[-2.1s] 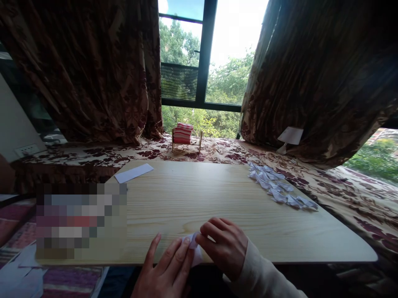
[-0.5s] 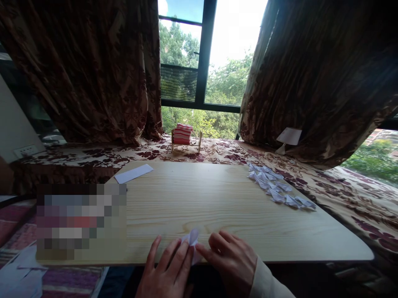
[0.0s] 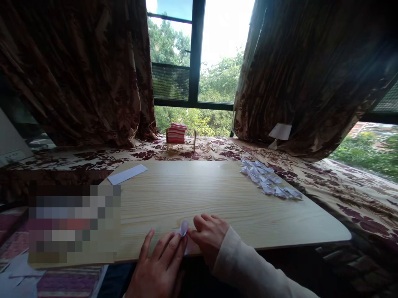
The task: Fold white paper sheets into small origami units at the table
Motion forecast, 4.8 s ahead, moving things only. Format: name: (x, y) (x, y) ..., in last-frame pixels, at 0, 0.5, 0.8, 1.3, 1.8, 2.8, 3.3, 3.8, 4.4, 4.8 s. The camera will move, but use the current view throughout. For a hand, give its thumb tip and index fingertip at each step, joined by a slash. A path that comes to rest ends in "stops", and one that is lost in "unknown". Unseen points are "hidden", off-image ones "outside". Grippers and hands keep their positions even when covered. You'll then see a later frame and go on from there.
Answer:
left hand: (189, 265)/(191, 240) (186, 263)/(186, 239) (171, 259)/(172, 232) (177, 252)/(184, 231) (179, 250)/(190, 235) (188, 261)/(191, 243) (184, 257)/(191, 242) (189, 263)/(191, 248) (191, 262)/(193, 245) (197, 267)/(197, 242)
right hand: (193, 239)/(190, 234) (195, 246)/(190, 239) (197, 244)/(190, 238) (193, 240)/(192, 238) (193, 238)/(193, 237) (187, 236)/(180, 227) (189, 233)/(184, 230) (191, 234)/(188, 233) stops

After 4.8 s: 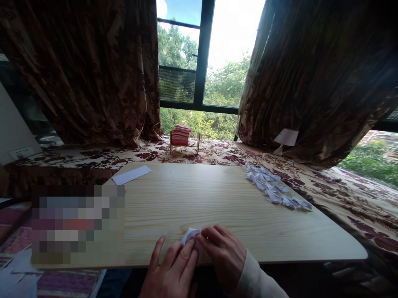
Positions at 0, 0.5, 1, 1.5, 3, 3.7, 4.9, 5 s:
left hand: (201, 278)/(201, 251) (198, 274)/(203, 250) (194, 272)/(202, 254) (188, 277)/(195, 261) (188, 237)/(194, 234) (185, 238)/(192, 234) (187, 237)/(195, 235) (187, 238)/(195, 235)
right hand: (201, 249)/(194, 241) (199, 241)/(198, 242) (201, 252)/(192, 245) (193, 243)/(193, 242) (198, 249)/(192, 238) stops

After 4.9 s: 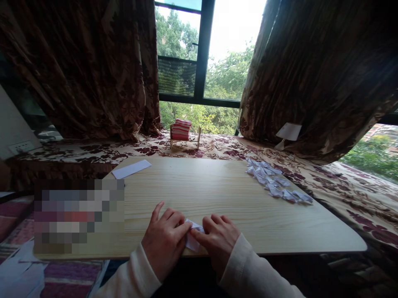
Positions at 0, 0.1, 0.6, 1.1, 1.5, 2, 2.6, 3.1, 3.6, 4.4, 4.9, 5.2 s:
small folded white paper: (193, 235) (193, 235) (193, 235) (194, 235) (192, 235) (190, 237) (190, 235) (191, 231) (187, 226) (185, 224) (183, 223) (181, 225)
left hand: (187, 230)/(195, 228) (187, 230)/(195, 228) (187, 232)/(193, 230) (186, 233)/(192, 232) (186, 234)/(194, 229) (184, 240)/(191, 228) (181, 241)/(187, 229) (195, 264)/(203, 244) (182, 255)/(194, 237) (188, 256)/(193, 230) (187, 254)/(195, 231) (184, 254)/(194, 231)
right hand: (198, 242)/(192, 232) (199, 243)/(191, 232) (200, 242)/(192, 233) (199, 234)/(194, 229) (194, 226)/(194, 230) (194, 228)/(193, 228) (199, 233)/(193, 228) (201, 234)/(194, 228) (192, 231)/(189, 221) (195, 223)/(190, 224) (192, 221)/(190, 224) (190, 221)/(188, 224)

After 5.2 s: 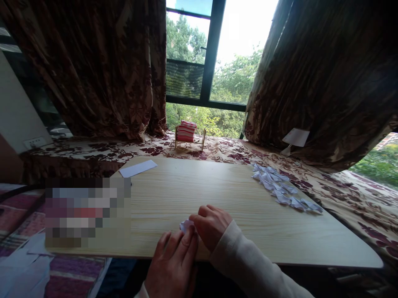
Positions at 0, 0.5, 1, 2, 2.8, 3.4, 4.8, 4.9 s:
small folded white paper: (188, 228) (187, 228) (186, 226) (190, 226) (194, 231) (196, 230) (191, 256) (190, 257)
left hand: (190, 257)/(200, 234) (190, 260)/(199, 236) (200, 263)/(199, 236) (201, 262)/(201, 236) (196, 259)/(201, 228) (197, 260)/(200, 230) (183, 251)/(182, 249) (183, 252)/(183, 248)
right hand: (196, 224)/(194, 227) (193, 221)/(194, 226) (190, 220)/(193, 225) (199, 231)/(196, 228) (199, 231)/(194, 224) (208, 217)/(199, 214) (197, 247)/(200, 244) (196, 251)/(199, 249)

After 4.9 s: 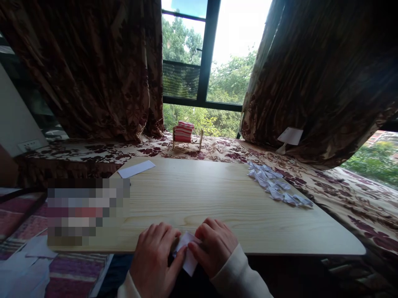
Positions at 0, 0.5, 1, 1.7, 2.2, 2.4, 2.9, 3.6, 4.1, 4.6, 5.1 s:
small folded white paper: (188, 250) (195, 236) (205, 233) (206, 220) (208, 219) (207, 219) (210, 224) (211, 224) (211, 226) stops
left hand: (181, 245)/(181, 242) (188, 233)/(188, 234) (197, 229)/(202, 232) (196, 217)/(194, 221) (201, 224)/(203, 231) (199, 222)/(202, 230) (199, 220)/(201, 230) (201, 222)/(210, 224) (204, 219)/(213, 225) (203, 224)/(210, 230) (205, 220)/(208, 233)
right hand: (193, 244)/(197, 243) (203, 233)/(203, 235) (211, 225)/(207, 232) (216, 219)/(215, 216) (220, 217)/(217, 220) (216, 220)/(216, 219) (210, 216)/(207, 203) (218, 212)/(216, 219) (218, 213)/(215, 220) (211, 218)/(208, 222) (211, 214)/(210, 220)

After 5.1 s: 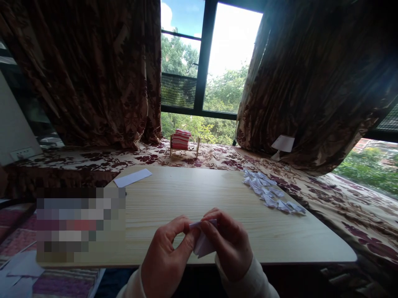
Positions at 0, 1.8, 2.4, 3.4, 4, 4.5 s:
small folded white paper: (203, 238) (199, 206) (192, 209) (193, 217) (194, 216) (196, 217)
right hand: (205, 223)/(205, 230) (205, 197)/(200, 200) (199, 203)/(195, 207) (197, 204)/(195, 211) (198, 203)/(195, 208) (205, 199)/(194, 209)

